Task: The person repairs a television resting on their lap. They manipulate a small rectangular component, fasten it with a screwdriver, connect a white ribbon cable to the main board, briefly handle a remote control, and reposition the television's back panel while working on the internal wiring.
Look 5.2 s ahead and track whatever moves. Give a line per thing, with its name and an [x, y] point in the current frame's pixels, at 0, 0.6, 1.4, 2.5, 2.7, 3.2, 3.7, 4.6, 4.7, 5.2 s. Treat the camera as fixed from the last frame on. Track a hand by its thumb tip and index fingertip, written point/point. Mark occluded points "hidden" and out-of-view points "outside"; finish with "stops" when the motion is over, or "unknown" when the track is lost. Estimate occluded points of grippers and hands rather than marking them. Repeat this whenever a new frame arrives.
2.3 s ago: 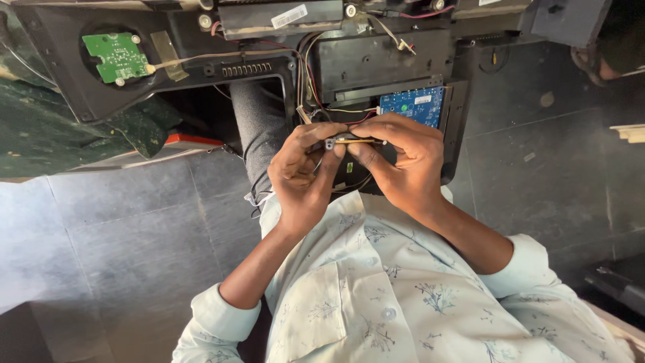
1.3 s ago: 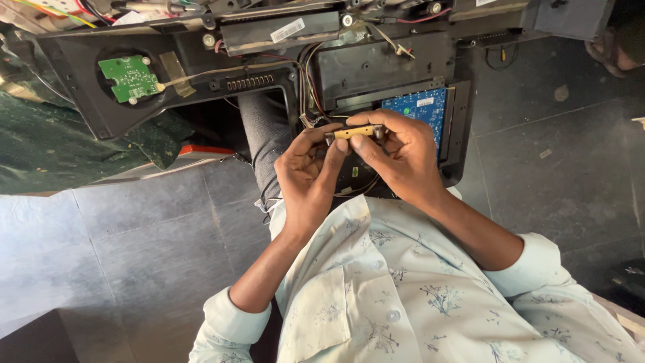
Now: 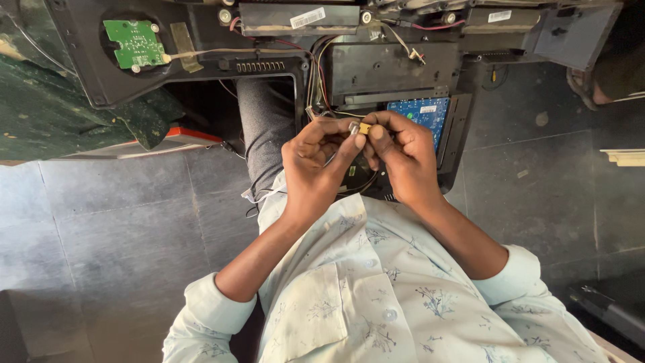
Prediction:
small yellow circuit board with white ribbon cable: [365, 129] [360, 124] [344, 137] [347, 144] [348, 144] [354, 149] [357, 140] [355, 143] [358, 141] [351, 136]
left hand: [357, 139]/[355, 127] [350, 133]/[355, 125] [339, 146]/[338, 139] [343, 150]/[343, 147] [345, 151]/[345, 147] [349, 154]/[350, 151] [353, 145]/[352, 145] [352, 149]/[351, 148] [355, 148]/[354, 147] [340, 144]/[341, 141]
right hand: [374, 126]/[360, 125] [370, 127]/[360, 121] [348, 140]/[348, 144] [352, 142]/[355, 154] [353, 143]/[361, 153] [359, 150]/[367, 157] [363, 141]/[367, 148] [359, 146]/[372, 155] [364, 145]/[375, 155] [358, 135]/[349, 155]

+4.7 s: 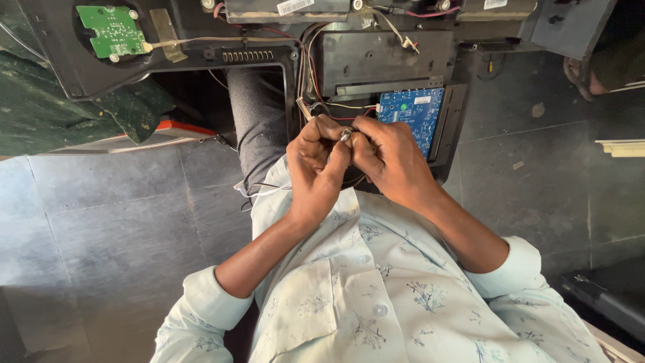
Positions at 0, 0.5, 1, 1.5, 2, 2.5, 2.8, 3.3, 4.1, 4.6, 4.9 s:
small yellow circuit board with white ribbon cable: [348, 134] [339, 129] [307, 152] [283, 148] [258, 158] [251, 164] [257, 166] [255, 157] [285, 155] [306, 149] [352, 118]
left hand: [344, 142]/[343, 140] [327, 137]/[328, 134] [282, 155]/[273, 154] [246, 185]/[237, 176] [237, 222]/[223, 198] [218, 185]/[210, 174] [211, 190]/[206, 180] [231, 179]/[225, 168] [274, 160]/[276, 157] [300, 154]/[302, 150] [344, 128]/[346, 121]
right hand: [353, 138]/[365, 149] [346, 127]/[338, 149] [315, 129]/[307, 149] [303, 124]/[288, 143] [286, 135]/[284, 166] [274, 139]/[262, 161] [282, 137]/[275, 156] [276, 151]/[275, 164] [292, 152]/[300, 163] [310, 150]/[327, 160] [363, 130]/[362, 122]

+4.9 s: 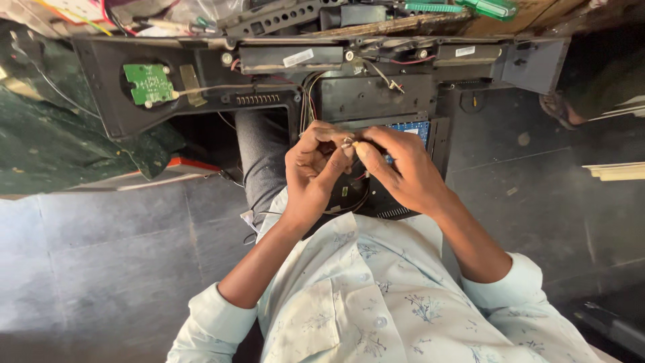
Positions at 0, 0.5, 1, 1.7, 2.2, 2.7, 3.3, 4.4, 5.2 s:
small yellow circuit board with white ribbon cable: [352, 142] [427, 125] [434, 128] [433, 126] [436, 121] [430, 115] [434, 81] outside outside
black television back panel with circuit boards: [348, 99] [348, 99] [348, 99] [348, 99] [348, 99] [348, 99] [348, 99] [361, 90] [367, 95]
left hand: [347, 149]/[348, 144] [407, 133]/[406, 123] [417, 132]/[415, 122] [418, 126]/[416, 120] [421, 125]/[424, 112] [420, 119]/[413, 117] [421, 86]/[427, 70] outside outside
right hand: [360, 150]/[359, 145] [424, 131]/[431, 114] [429, 132]/[438, 115] [429, 127]/[437, 115] [433, 122]/[439, 111] [432, 122]/[433, 103] [438, 84]/[447, 69] outside outside

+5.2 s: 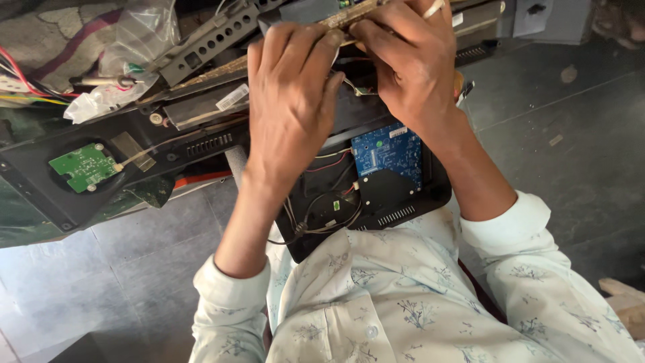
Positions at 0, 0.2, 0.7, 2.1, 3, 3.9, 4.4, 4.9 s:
small yellow circuit board with white ribbon cable: [348, 40] [365, 41] [418, 39] [393, 54] [252, 41] [122, 75] [113, 68] [137, 70]
black television back panel with circuit boards: [341, 109] [338, 111] [335, 110] [335, 110] [335, 110] [331, 96] [312, 95] [303, 105]
left hand: [337, 78]/[333, 31] [345, 65]/[359, 27] [398, 44]/[404, 33] [384, 57]/[387, 45] [156, 77]/[132, 48] [118, 182]/[91, 151] [104, 176]/[83, 145] [122, 183]/[101, 151]
right hand: [367, 42]/[358, 30] [384, 39]/[376, 28] [424, 54]/[433, 23] [412, 64]/[414, 48] [260, 35]/[249, 36] [127, 67]/[109, 72] [121, 68]/[103, 67] [140, 66]/[133, 67]

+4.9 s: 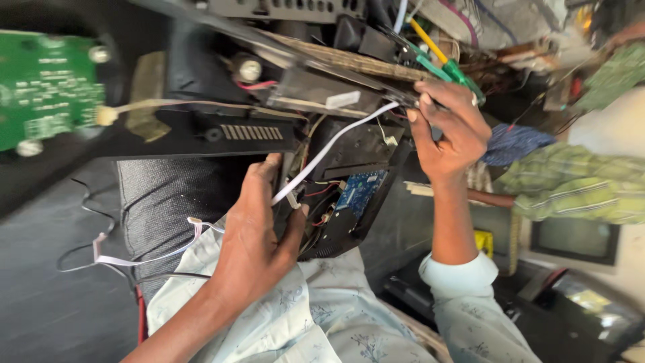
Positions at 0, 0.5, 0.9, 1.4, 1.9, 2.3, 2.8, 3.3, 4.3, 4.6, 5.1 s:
small yellow circuit board with white ribbon cable: [410, 103] [469, 127] [487, 153] [498, 168] [495, 170] [495, 172] [485, 170] [489, 173] [493, 176] stops
black television back panel with circuit boards: [338, 144] [321, 154] [358, 171] stops
left hand: [299, 209]/[277, 154] [383, 231]/[372, 201] [475, 188]/[511, 166] [488, 171]/[500, 164] [491, 173]/[498, 168] [493, 176]/[500, 171] [475, 169]/[486, 160] [485, 176]/[492, 173] [497, 179]/[501, 175] [490, 176]/[498, 168] [493, 181]/[501, 172]
right hand: [414, 102]/[422, 105] [476, 123]/[481, 115] [488, 152]/[502, 149] [492, 170]/[514, 163] [488, 172]/[505, 168] [486, 171]/[499, 170] [485, 175]/[497, 169] stops

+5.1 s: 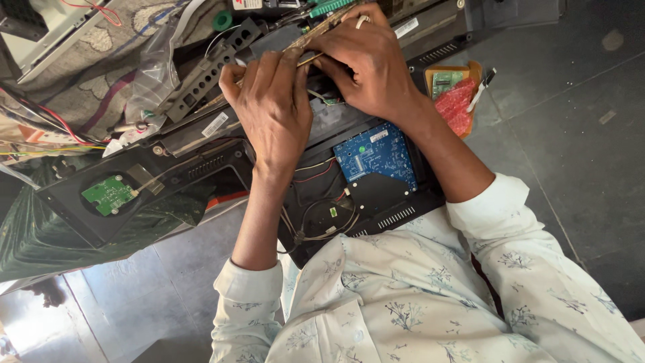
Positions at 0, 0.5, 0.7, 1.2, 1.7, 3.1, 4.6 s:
small yellow circuit board with white ribbon cable: [309, 58] [306, 59] [304, 60] [299, 55] [280, 114] [176, 162] [172, 164]
left hand: [300, 69]/[297, 50] [298, 68]/[293, 54] [296, 71]/[292, 56] [290, 65]/[286, 51] [264, 122]/[259, 101] [162, 177]/[172, 165] [159, 179]/[173, 180]
right hand: [322, 61]/[314, 47] [313, 60]/[305, 43] [312, 64]/[305, 44] [313, 57]/[301, 33] [299, 118]/[289, 100] [189, 171]/[176, 145] [181, 166]/[176, 153]

